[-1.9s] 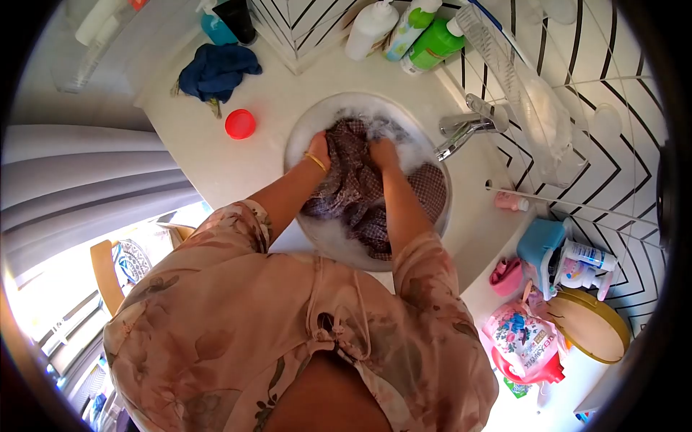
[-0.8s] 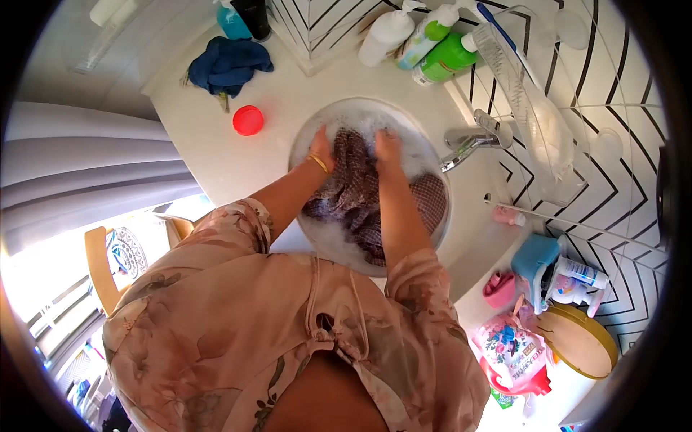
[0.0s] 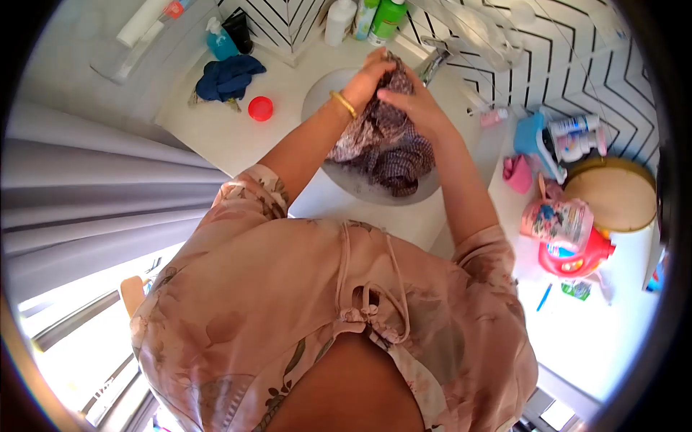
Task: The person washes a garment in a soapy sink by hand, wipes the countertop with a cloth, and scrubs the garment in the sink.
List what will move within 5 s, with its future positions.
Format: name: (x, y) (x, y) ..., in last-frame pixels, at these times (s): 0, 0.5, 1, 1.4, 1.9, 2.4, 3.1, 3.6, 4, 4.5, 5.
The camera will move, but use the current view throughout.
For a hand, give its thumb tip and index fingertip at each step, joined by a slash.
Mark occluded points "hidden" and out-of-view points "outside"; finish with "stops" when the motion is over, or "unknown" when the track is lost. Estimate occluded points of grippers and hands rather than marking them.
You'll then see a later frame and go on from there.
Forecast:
brown checkered garment: (384, 130) (382, 126) (381, 123) (380, 121) (374, 158) (385, 113) (390, 124) (368, 130) (384, 122) (365, 124) (383, 122)

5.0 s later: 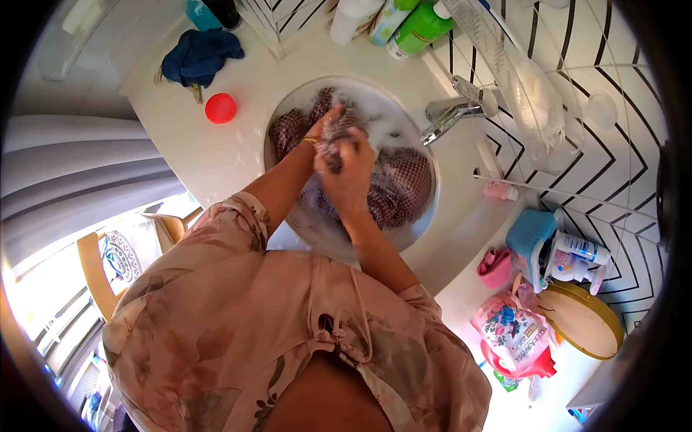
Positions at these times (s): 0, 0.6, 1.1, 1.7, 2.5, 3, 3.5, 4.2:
brown checkered garment: (362, 167) (346, 150) (361, 174) (349, 171) (348, 173) (345, 174) (346, 174) (346, 162)
left hand: (340, 109)/(357, 120) (349, 118)/(341, 125) (342, 136)/(350, 130) (319, 126)/(358, 129) (330, 122)/(337, 130) (330, 123)/(337, 123) (333, 116)/(336, 123) (329, 113)/(336, 120)
right hand: (328, 152)/(343, 139) (349, 135)/(365, 130) (342, 144)/(358, 133) (348, 167)/(362, 146) (357, 128)/(366, 123) (340, 128)/(352, 119) (355, 120)/(353, 125) (364, 113)/(371, 117)

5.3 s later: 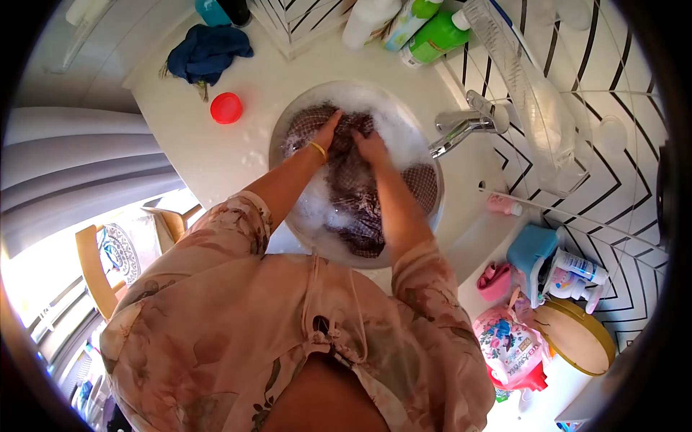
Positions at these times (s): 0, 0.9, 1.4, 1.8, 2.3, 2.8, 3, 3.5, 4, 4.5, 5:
brown checkered garment: (353, 178) (363, 187) (434, 227) (384, 187) (356, 173) (363, 176) (353, 176) (356, 182) (377, 190) (404, 234) (407, 279)
left hand: (341, 111)/(343, 122) (349, 140)/(374, 143) unknown
right hand: (353, 125)/(366, 122) (356, 204)/(367, 168) (452, 228)/(472, 200) (443, 221)/(442, 206) (357, 171)/(361, 167) (366, 186)/(382, 172) (347, 196)/(364, 177) (368, 142)/(373, 144) (400, 225)/(412, 217) (489, 271)/(494, 253) (473, 325)/(494, 302)

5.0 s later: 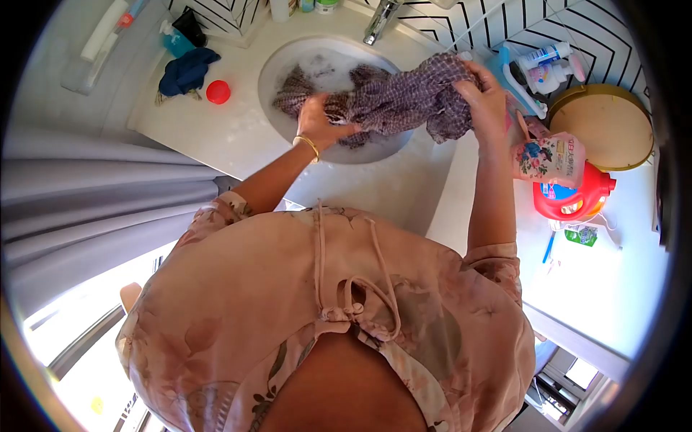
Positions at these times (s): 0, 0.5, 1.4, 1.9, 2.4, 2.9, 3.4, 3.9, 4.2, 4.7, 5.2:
brown checkered garment: (395, 103) (428, 87) (353, 96) (308, 112) (311, 118) (316, 119) (297, 107) (433, 10) (370, 82) (273, 76) (256, 103)
red plastic cap: (218, 92) (218, 92) (218, 92) (218, 92) (219, 89) (165, 107) (154, 113) stops
left hand: (354, 123)/(327, 93) (383, 103)/(385, 92) (346, 109)/(353, 92) (274, 136)/(262, 126) (221, 95)/(216, 78) (170, 112)/(164, 100) (266, 110)/(255, 75) (399, 54)/(394, 24) (333, 107)/(328, 85) (241, 103)/(213, 71) (252, 117)/(224, 98)
right hand: (455, 81)/(458, 63) (495, 54)/(488, 51) (384, 89)/(363, 84) (335, 98)/(342, 82) (336, 108)/(347, 92) (339, 110)/(349, 96) (341, 74)/(350, 66) outside (435, 48)/(429, 41) (304, 22)/(306, 13) (231, 63)/(252, 47)

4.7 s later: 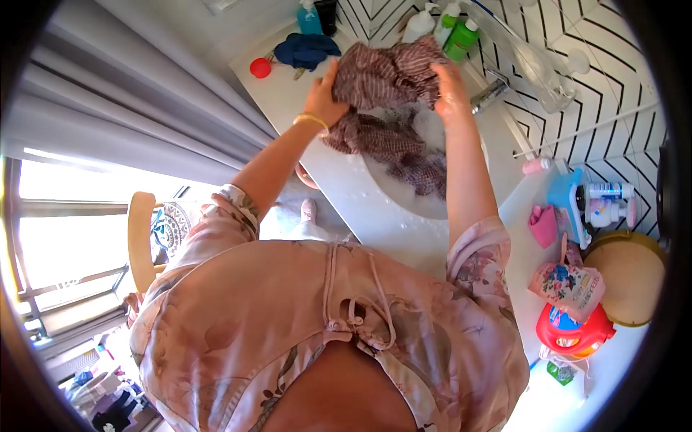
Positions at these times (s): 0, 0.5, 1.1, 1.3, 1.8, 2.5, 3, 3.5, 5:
brown checkered garment: (384, 97) (354, 112) (351, 111) (355, 114) (368, 112) (363, 122) (358, 128) (365, 121) (354, 108)
left hand: (346, 105)/(335, 64) (346, 122)/(330, 92) (346, 120)/(335, 90) (344, 118)/(335, 90) (346, 121)/(341, 91) (342, 110)/(327, 80) (363, 197)/(357, 166) (349, 131)/(331, 98) (348, 133)/(338, 96)
right hand: (432, 67)/(435, 59) (349, 66)/(373, 61) (351, 62)/(364, 59) (342, 88)/(348, 78) (341, 88)/(349, 82) (364, 73)/(378, 69) (362, 74)/(376, 68) (361, 77)/(377, 72) (359, 58)/(367, 63)

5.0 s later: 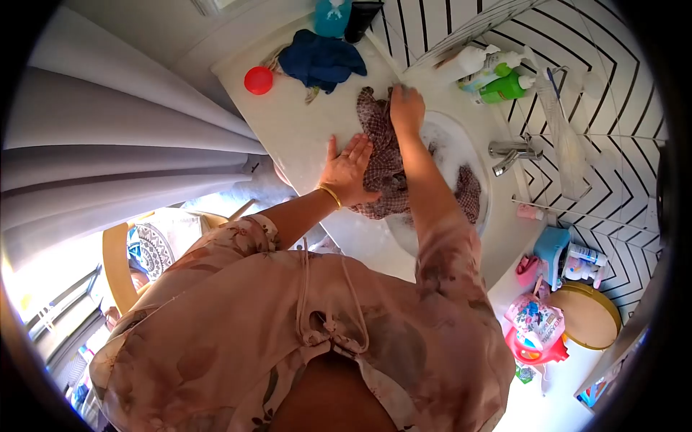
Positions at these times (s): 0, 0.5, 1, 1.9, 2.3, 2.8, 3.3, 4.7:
brown checkered garment: (384, 160) (398, 152) (397, 168) (393, 167) (402, 182) (397, 178) (397, 175) (410, 171)
right hand: (395, 90)/(401, 96) (445, 99)/(439, 106) (421, 121)/(409, 122) (400, 108)/(415, 104) (391, 126)/(401, 124) (398, 121)/(404, 122) (405, 111)/(409, 115) (403, 138)/(399, 149)

